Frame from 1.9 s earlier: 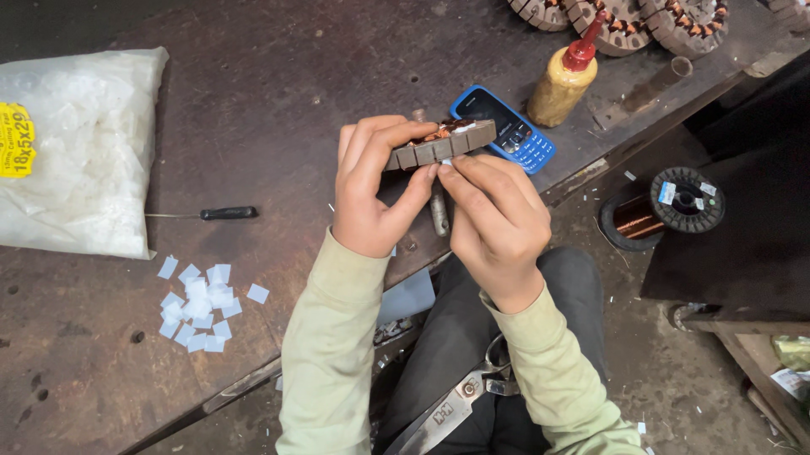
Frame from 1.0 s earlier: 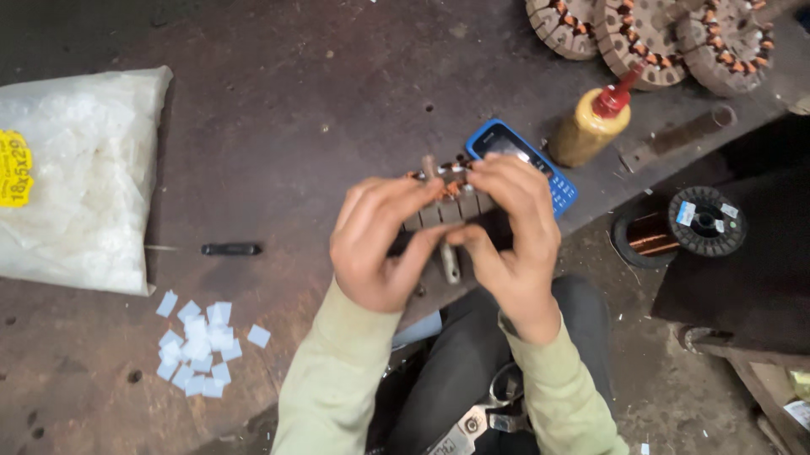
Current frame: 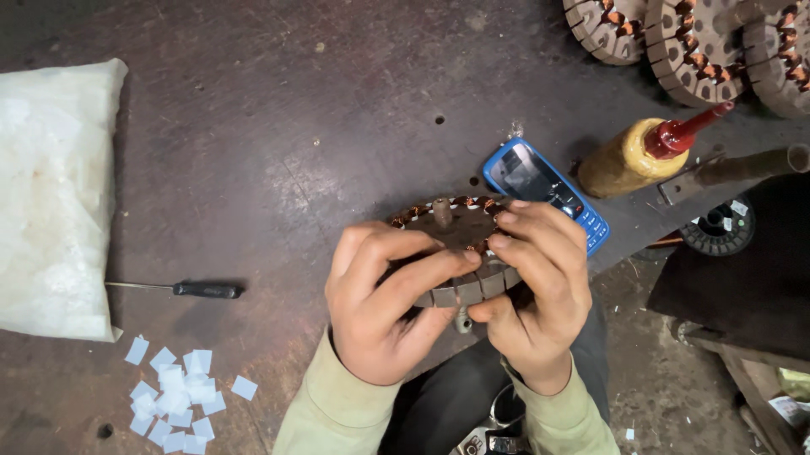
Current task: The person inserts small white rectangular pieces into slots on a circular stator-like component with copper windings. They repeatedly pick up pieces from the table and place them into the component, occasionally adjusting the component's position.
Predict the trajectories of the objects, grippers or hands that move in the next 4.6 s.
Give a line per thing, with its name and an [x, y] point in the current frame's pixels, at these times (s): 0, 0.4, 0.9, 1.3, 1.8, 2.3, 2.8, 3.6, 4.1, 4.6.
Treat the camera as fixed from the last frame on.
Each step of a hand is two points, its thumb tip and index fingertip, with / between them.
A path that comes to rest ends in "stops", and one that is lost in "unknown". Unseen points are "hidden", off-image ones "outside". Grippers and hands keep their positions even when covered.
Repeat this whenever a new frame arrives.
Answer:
left hand: [463, 289]/[465, 254] [459, 286]/[431, 239] [465, 296]/[439, 248] [454, 293]/[440, 239] [454, 259]/[451, 239] [464, 262]/[440, 247] [452, 261]/[436, 253] [458, 304]/[454, 253] [427, 291]/[441, 238] [451, 296]/[455, 251]
right hand: [466, 311]/[502, 237] [457, 313]/[493, 241] [466, 305]/[510, 237] [474, 286]/[514, 234] [470, 281]/[508, 234] [474, 285]/[512, 234] [470, 278]/[508, 233] [503, 290]/[491, 231] [489, 271]/[500, 225] [489, 276]/[493, 234]

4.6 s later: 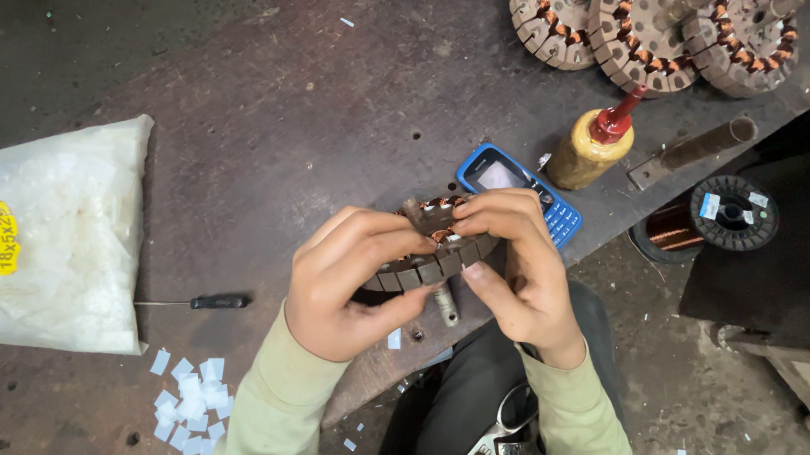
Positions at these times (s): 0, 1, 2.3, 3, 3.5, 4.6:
round stator with copper windings and shaft: [425, 249] [429, 248] [426, 246] [428, 241] [433, 238] [441, 228]
left hand: [428, 287]/[423, 243] [430, 287]/[424, 242] [409, 294]/[426, 231] [412, 289]/[427, 232] [439, 272]/[425, 225] [460, 246]/[427, 208]
right hand: [469, 271]/[466, 229] [457, 261]/[465, 233] [470, 277]/[462, 270] [479, 277]/[461, 266] [481, 327]/[450, 313] [286, 439]/[275, 437]

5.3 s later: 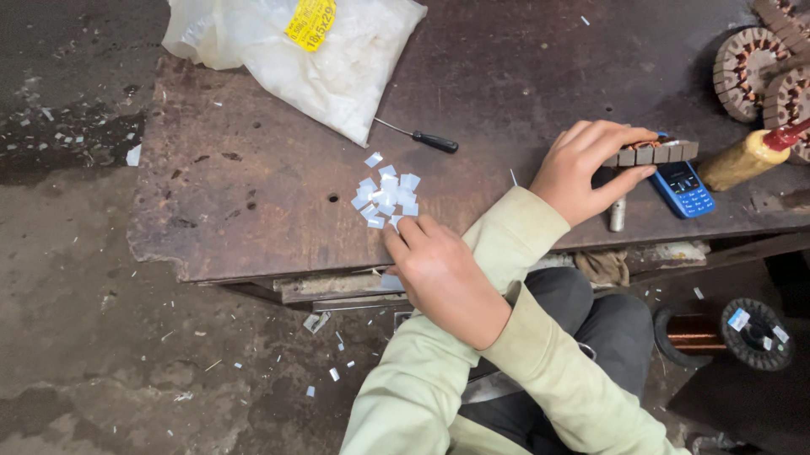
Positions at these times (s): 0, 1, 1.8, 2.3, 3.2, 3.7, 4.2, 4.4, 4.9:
round stator with copper windings and shaft: [643, 153] [620, 168] [600, 168] stops
small white rectangular insulation piece: [396, 221] [644, 92] [544, 107] [549, 116] [546, 113] [537, 105] [549, 109] stops
left hand: [645, 173]/[648, 136] [621, 166]/[627, 145] [532, 119]/[528, 99] [530, 122]/[531, 112] [532, 117]/[528, 99] [528, 113]/[522, 94] [531, 115]/[536, 103] [536, 119]/[539, 111] [534, 119]/[536, 111]
right hand: [397, 274]/[387, 243] [647, 97]/[669, 94] [558, 112]/[561, 101] [558, 114]/[564, 110] [560, 118]/[561, 105] [552, 112]/[557, 106] [563, 112]/[564, 102] [566, 117]/[568, 106] [563, 119]/[567, 110]

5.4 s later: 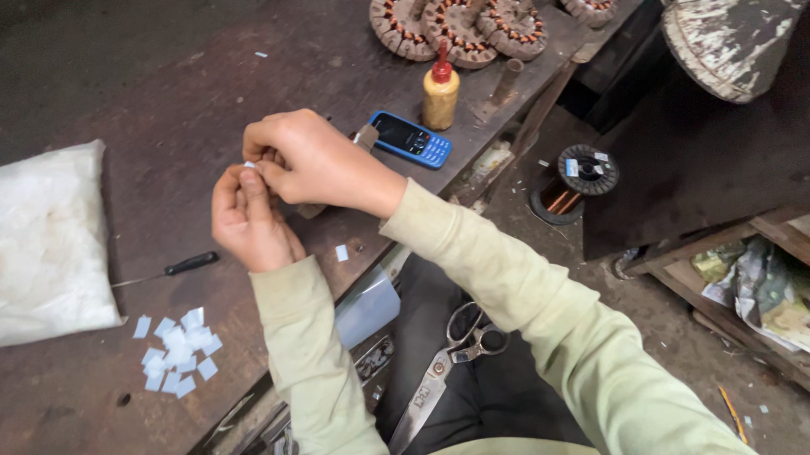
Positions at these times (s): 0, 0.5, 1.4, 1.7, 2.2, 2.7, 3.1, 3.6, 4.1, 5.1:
round stator with copper windings and shaft: [335, 176] [335, 176] [343, 167] [345, 168] [345, 166] [347, 166] [346, 163] [340, 170] stops
small white rectangular insulation piece: [249, 166] [271, 128] [360, 175] [363, 174] [358, 177] [360, 174] [356, 177] [352, 181] hidden hidden
left hand: [248, 176]/[251, 168] [340, 192]/[293, 161] [348, 188]/[330, 160] [350, 188]/[331, 159] [352, 188]/[334, 160] [353, 185]/[336, 158] [355, 188]/[336, 151] [357, 189]/[326, 159] [355, 197]/[330, 161] [351, 195]/[327, 162]
right hand: [259, 169]/[254, 157] [275, 127]/[266, 116] [376, 180]/[371, 172] [379, 181]/[374, 170] [373, 187]/[368, 178] [371, 189]/[364, 174] [363, 189]/[355, 175] [353, 206]/[341, 135] [359, 209]/[352, 147] [361, 211]/[350, 148]

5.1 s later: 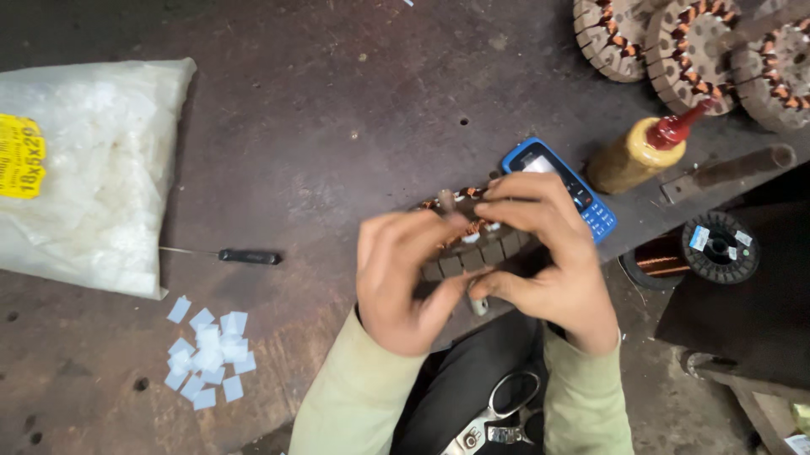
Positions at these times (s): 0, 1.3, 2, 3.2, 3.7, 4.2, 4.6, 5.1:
round stator with copper windings and shaft: [463, 236] [495, 281] [459, 292] [412, 297] stops
small white rectangular insulation piece: hidden hidden hidden [422, 90] [433, 77] [443, 65] [390, 127] [355, 132]
left hand: [462, 268]/[452, 225] [470, 246]/[455, 209] [470, 237]/[456, 207] [415, 89]/[423, 71] [422, 80]/[428, 67] [427, 78]/[435, 65] [387, 114]/[392, 110] [346, 139]/[328, 99]
right hand: [466, 292]/[486, 207] [383, 389]/[364, 391] [258, 313]/[253, 301] [407, 125]/[418, 111] unknown

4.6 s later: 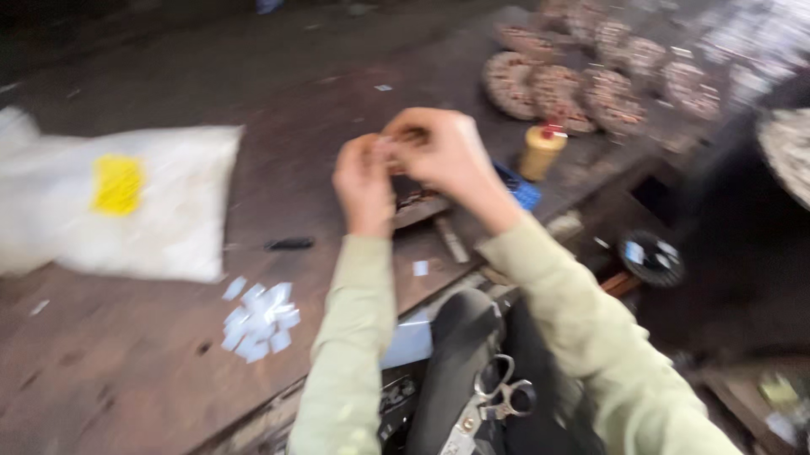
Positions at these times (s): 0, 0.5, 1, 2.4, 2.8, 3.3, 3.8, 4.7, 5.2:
round stator with copper windings and shaft: [420, 206] [420, 206] [420, 206] [420, 206] [420, 206] [420, 206] [442, 199] [451, 195] [450, 195]
small white rectangular insulation piece: [386, 144] [367, 140] [376, 139] [389, 145] [387, 147] [390, 145] [484, 200] [458, 207] [455, 208]
left hand: [382, 140]/[384, 141] [361, 148]/[348, 127] [367, 148]/[368, 139] [384, 151]/[385, 147] [380, 150]/[379, 146] [378, 149]/[379, 144] [443, 217]/[432, 185] [443, 219]/[438, 188] [443, 219]/[438, 190]
right hand: [389, 144]/[395, 138] [370, 147]/[374, 130] [383, 143]/[382, 133] [399, 151]/[397, 142] [394, 153]/[391, 145] [395, 149]/[389, 137] [494, 205]/[498, 197] [467, 216]/[469, 207] [464, 221]/[464, 210]

